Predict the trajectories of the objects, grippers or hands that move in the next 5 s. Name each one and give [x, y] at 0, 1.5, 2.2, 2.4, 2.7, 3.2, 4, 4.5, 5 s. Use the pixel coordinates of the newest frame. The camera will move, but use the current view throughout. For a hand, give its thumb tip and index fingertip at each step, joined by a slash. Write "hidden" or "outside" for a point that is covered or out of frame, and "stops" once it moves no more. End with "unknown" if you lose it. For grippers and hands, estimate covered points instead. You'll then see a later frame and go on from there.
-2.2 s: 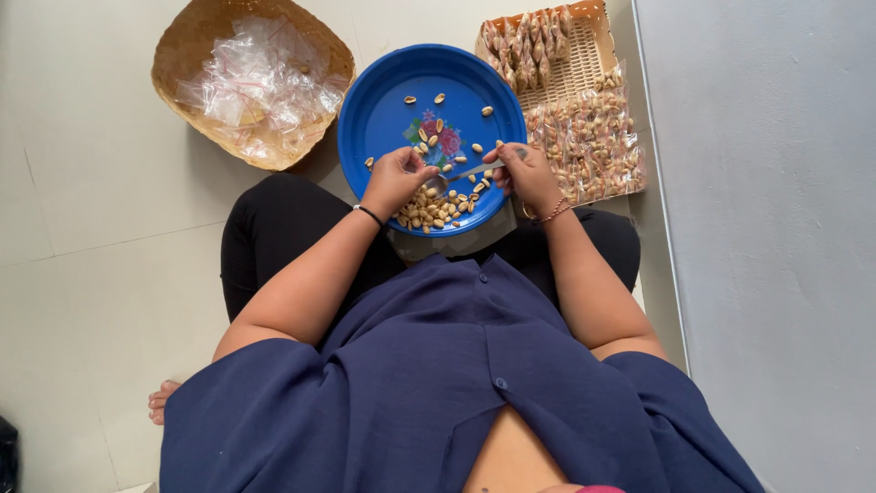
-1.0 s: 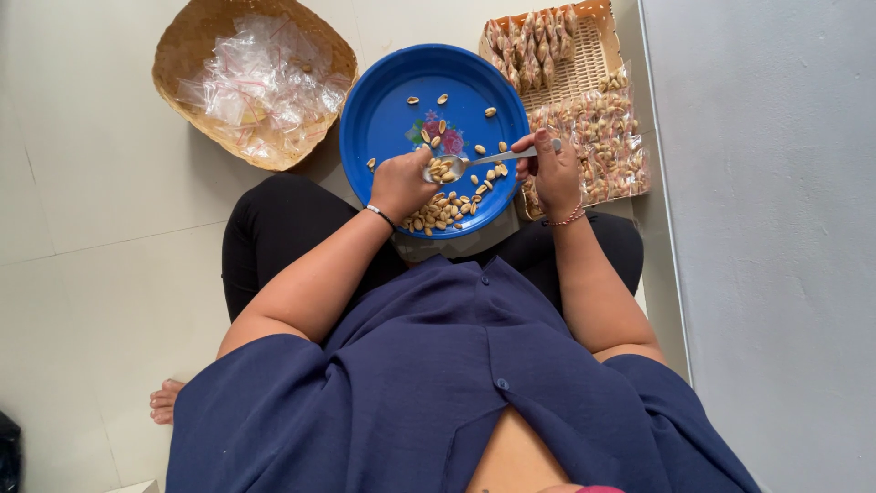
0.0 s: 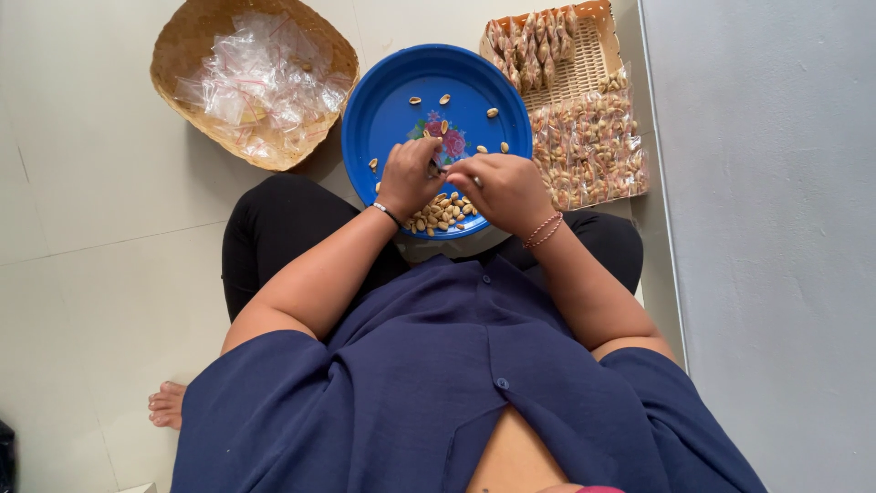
metal spoon: [443, 170] [471, 173] [517, 139] [503, 145] [480, 158] [471, 165] [534, 143] [461, 175] [501, 150]
small clear zip bag: [433, 164] [430, 156] [425, 151] [431, 159] [437, 165] [440, 166] [424, 155] [423, 157] [407, 149]
left hand: [448, 173]/[441, 149] [456, 160]/[436, 153] [438, 157]/[423, 153] [443, 164]/[432, 155] [450, 173]/[439, 160] [456, 175]/[445, 157] [444, 156]/[426, 150] [447, 157]/[426, 152] [429, 139]/[411, 142]
right hand: [453, 176]/[452, 170] [496, 140]/[490, 160] [574, 109]/[550, 130] [552, 117]/[533, 134] [504, 136]/[495, 150] [485, 158]/[487, 161] [575, 118]/[555, 137] [484, 149]/[473, 165] [556, 122]/[527, 138]

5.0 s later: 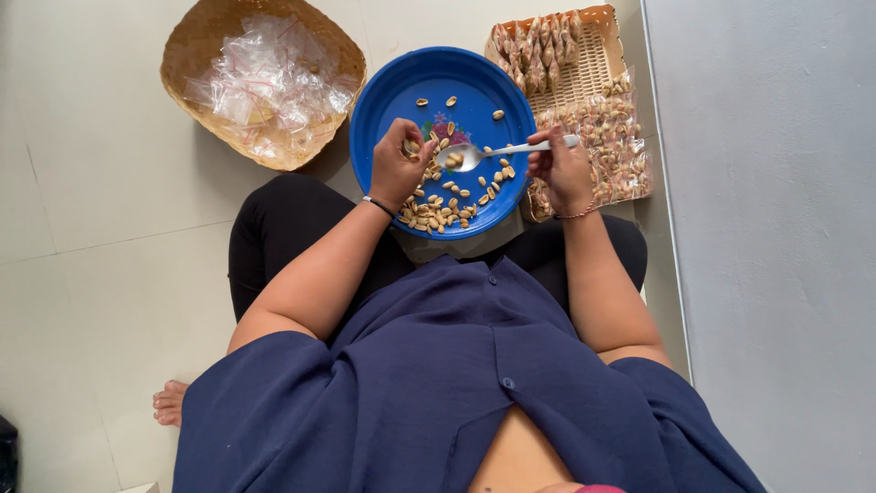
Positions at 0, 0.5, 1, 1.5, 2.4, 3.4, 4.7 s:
metal spoon: [506, 151] [501, 148] [473, 161] [539, 157] [525, 146] [516, 140] [506, 169]
small clear zip bag: [413, 148] [439, 158] [438, 163] [424, 151] [426, 154] [434, 152] [431, 147]
left hand: [436, 139]/[418, 141] [454, 164]/[441, 153] [453, 169]/[442, 153] [447, 158]/[428, 152] [447, 155]/[428, 150] [456, 173]/[440, 134] [438, 151]/[442, 139]
right hand: [562, 123]/[533, 139] [545, 126]/[523, 139] [491, 164]/[489, 163] [566, 124]/[556, 149] [580, 124]/[553, 139] [558, 133]/[544, 139] [494, 156]/[497, 141]

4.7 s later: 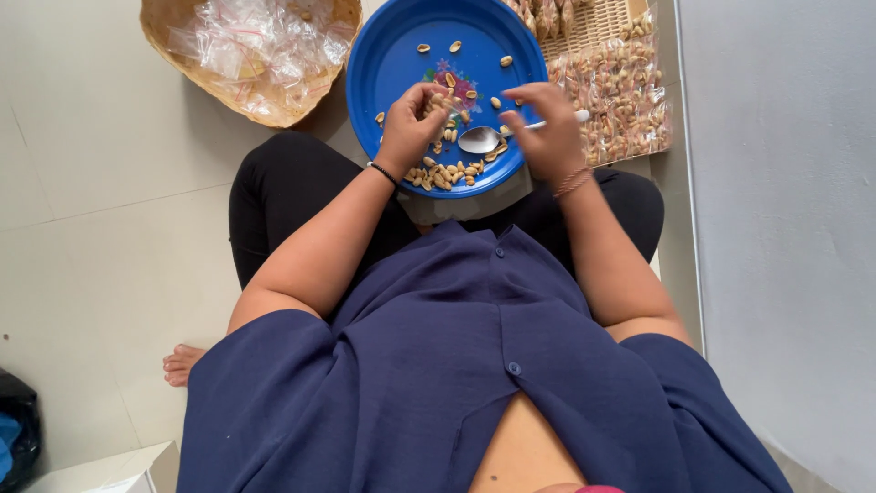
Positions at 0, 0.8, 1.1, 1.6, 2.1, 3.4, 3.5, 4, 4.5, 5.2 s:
small clear zip bag: [435, 107] [439, 110] [444, 106] [447, 113] [453, 112] [463, 112] [460, 115] [478, 95] [669, 1] [653, 5]
left hand: [443, 111]/[447, 97] [459, 127]/[452, 103] [460, 120]/[455, 99] [454, 123]/[453, 115] [459, 132]/[455, 115] [456, 129]/[456, 116] [456, 131]/[457, 120] [462, 129]/[454, 87] [443, 106]/[441, 87] [416, 77]/[414, 60]
right hand: [504, 115]/[507, 97] [456, 123]/[459, 110] [457, 120]/[456, 103] [459, 123]/[457, 121] [466, 118]/[472, 120] [461, 130]/[465, 101] [464, 129]/[467, 105] [487, 107]/[493, 89] [667, 9]/[675, 11] [656, 22]/[667, 9]

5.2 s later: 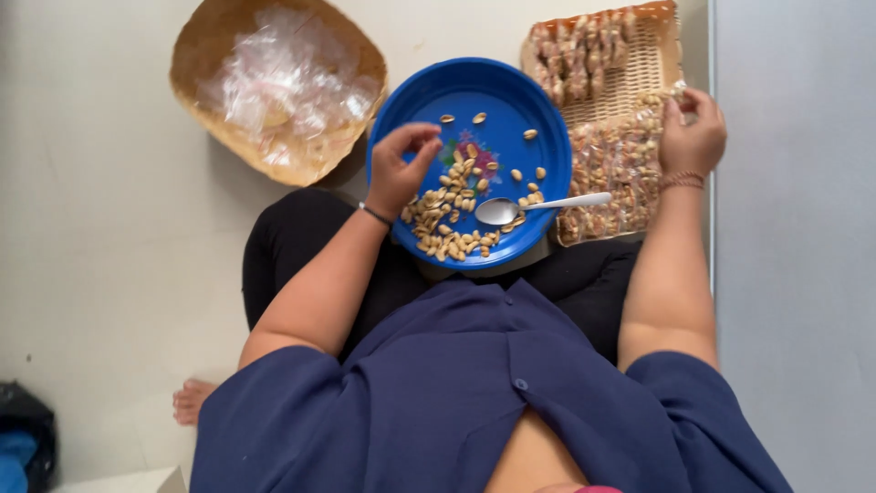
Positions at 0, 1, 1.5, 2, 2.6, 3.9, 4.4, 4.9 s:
small clear zip bag: [667, 101] [648, 115] stops
small clear zip bag: hidden hidden [315, 97] [448, 126] [472, 144] [467, 153] [468, 174] [467, 164]
left hand: [440, 145]/[439, 131] [332, 138]/[334, 134] [313, 98]/[297, 73] [426, 133]/[424, 104] [477, 157]/[467, 156] [474, 164]/[471, 168] [477, 167]/[474, 151] [472, 162]/[469, 158]
right hand: [671, 105]/[682, 95] [628, 132]/[625, 128] [652, 115]/[647, 112] [490, 131]/[473, 116] [484, 156]/[487, 158] [480, 166]/[470, 159] [476, 180]/[464, 170] [475, 185]/[467, 176]

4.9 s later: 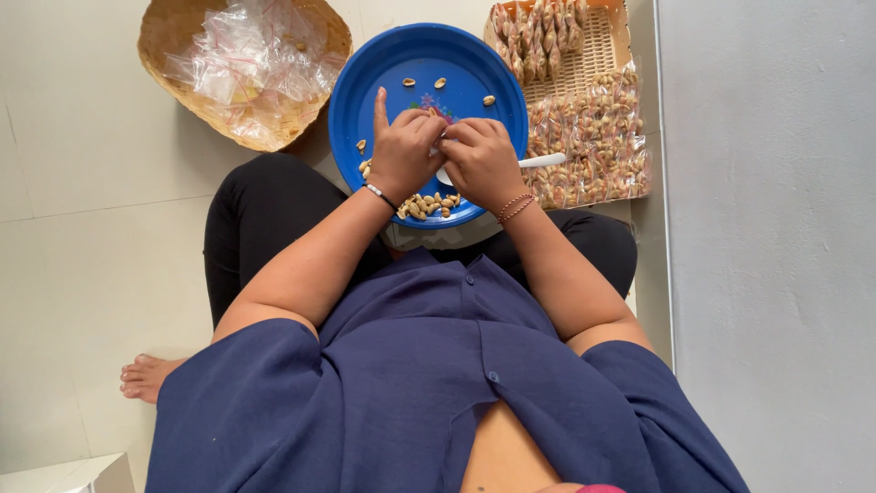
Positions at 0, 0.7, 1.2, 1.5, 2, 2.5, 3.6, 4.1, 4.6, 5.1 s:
metal spoon: [501, 167] [501, 169] [499, 150] [518, 107] [466, 166] [514, 126] [552, 113] [519, 158] [481, 161] [526, 119]
small clear zip bag: [441, 137] [375, 100] [372, 95] [377, 96] [383, 103] [412, 114] [425, 116] [410, 115] [411, 116] [428, 122]
left hand: [445, 136]/[443, 132] [392, 89]/[385, 89] [392, 88]/[383, 88] [393, 88]/[387, 87] [401, 93]/[390, 93] [433, 116]/[416, 109] [448, 114]/[429, 113] [432, 110]/[417, 109] [435, 111]/[420, 110] [445, 127]/[433, 122]
right hand: [449, 157]/[442, 148] [536, 158]/[547, 135] [544, 126]/[529, 132] [562, 108]/[551, 104] [497, 143]/[484, 151] [571, 109]/[553, 113] [594, 79]/[582, 89] [551, 121]/[544, 129] [523, 140]/[507, 146] [581, 100]/[565, 103]

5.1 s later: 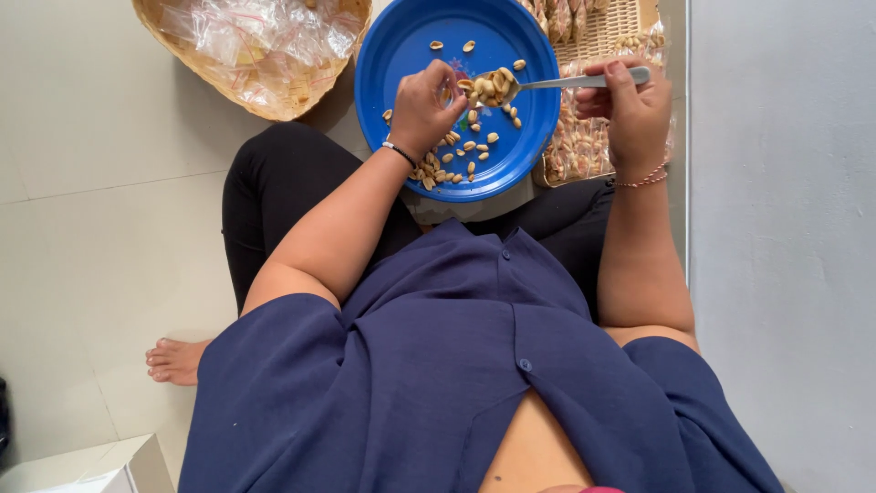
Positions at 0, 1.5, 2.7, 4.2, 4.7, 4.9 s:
metal spoon: [554, 84] [541, 125] [563, 137] [542, 116] [519, 131] [563, 109]
small clear zip bag: [446, 90] [470, 106] [490, 122] [447, 83] stops
left hand: [464, 96]/[452, 90] [505, 118]/[482, 105] [522, 128]/[511, 114] [481, 94]/[466, 49] [470, 90]/[462, 37] [468, 95]/[465, 40]
right hand: [615, 62]/[596, 66] [577, 144]/[563, 140] [595, 155]/[580, 149] [581, 106]/[572, 108] [565, 113]/[549, 118] [624, 94]/[605, 98]

